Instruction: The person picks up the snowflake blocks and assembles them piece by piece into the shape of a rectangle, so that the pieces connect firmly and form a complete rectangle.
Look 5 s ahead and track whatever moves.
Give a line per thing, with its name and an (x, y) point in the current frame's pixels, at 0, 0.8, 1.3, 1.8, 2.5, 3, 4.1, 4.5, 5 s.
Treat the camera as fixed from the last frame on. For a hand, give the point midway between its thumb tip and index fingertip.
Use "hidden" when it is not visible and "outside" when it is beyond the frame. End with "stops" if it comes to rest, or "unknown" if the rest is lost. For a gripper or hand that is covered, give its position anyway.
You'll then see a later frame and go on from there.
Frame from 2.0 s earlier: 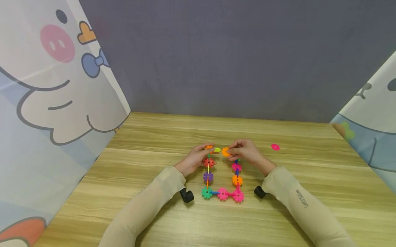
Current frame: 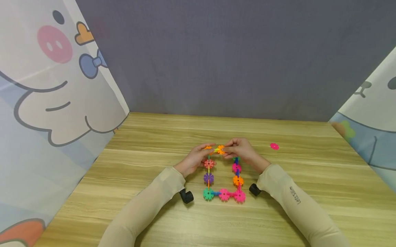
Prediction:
pink snowflake block: (274, 146) (274, 146) (274, 146) (274, 146) (274, 146) (274, 147) (255, 151) (249, 151) (242, 150)
right hand: (224, 150) (244, 144) (261, 141) (273, 138) (278, 146) (277, 148) (259, 151) (252, 151) (245, 151)

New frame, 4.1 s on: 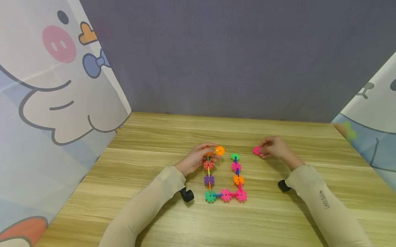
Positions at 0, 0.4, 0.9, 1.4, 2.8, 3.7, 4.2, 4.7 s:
pink snowflake block: (257, 151) (251, 151) (244, 150) (235, 151) (229, 152) stops
right hand: (261, 151) (254, 152) (247, 151) (238, 152) (232, 154) (229, 154) (233, 152) (234, 153)

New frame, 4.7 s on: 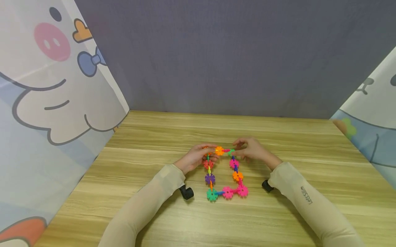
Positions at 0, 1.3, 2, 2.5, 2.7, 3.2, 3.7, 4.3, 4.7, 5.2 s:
multicolored snowflake block frame: (224, 174) (224, 175) (225, 174) (225, 173) (225, 173) (225, 173) (226, 173) (222, 168) (220, 158) (217, 144)
orange snowflake block: (220, 151) (219, 151) (220, 151) (220, 151) (221, 150) (221, 150) (221, 150) (216, 145) (211, 137) (203, 129)
pink snowflake block: (226, 150) (226, 150) (227, 150) (227, 150) (228, 149) (227, 149) (228, 148) (223, 144) (216, 134) (208, 124)
left hand: (217, 149) (216, 149) (217, 149) (217, 149) (218, 148) (217, 148) (217, 148) (212, 145) (206, 138) (199, 130)
right hand: (233, 151) (234, 156) (235, 154) (235, 152) (235, 153) (234, 153) (234, 152) (238, 148) (241, 150) (242, 147)

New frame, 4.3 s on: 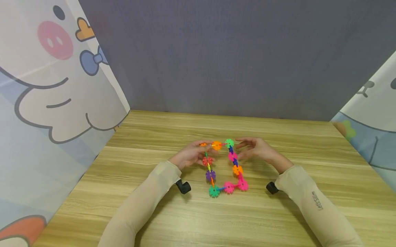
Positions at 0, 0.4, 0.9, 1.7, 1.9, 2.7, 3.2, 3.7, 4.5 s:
multicolored snowflake block frame: (223, 168) (220, 158) (218, 145) (218, 137) (218, 136) (222, 133) (224, 132) (222, 134) (221, 136)
orange snowflake block: (217, 145) (212, 138) (204, 129) (202, 124) (202, 124) (204, 126) (206, 128) (206, 130) (205, 133)
pink snowflake block: (223, 144) (217, 135) (209, 125) (206, 120) (206, 120) (205, 121) (207, 123) (207, 126) (206, 129)
left hand: (213, 146) (207, 138) (200, 130) (198, 126) (198, 126) (201, 129) (204, 130) (205, 131) (203, 134)
right hand: (239, 149) (241, 151) (243, 148) (238, 148) (239, 145) (247, 133) (247, 130) (243, 132) (242, 134)

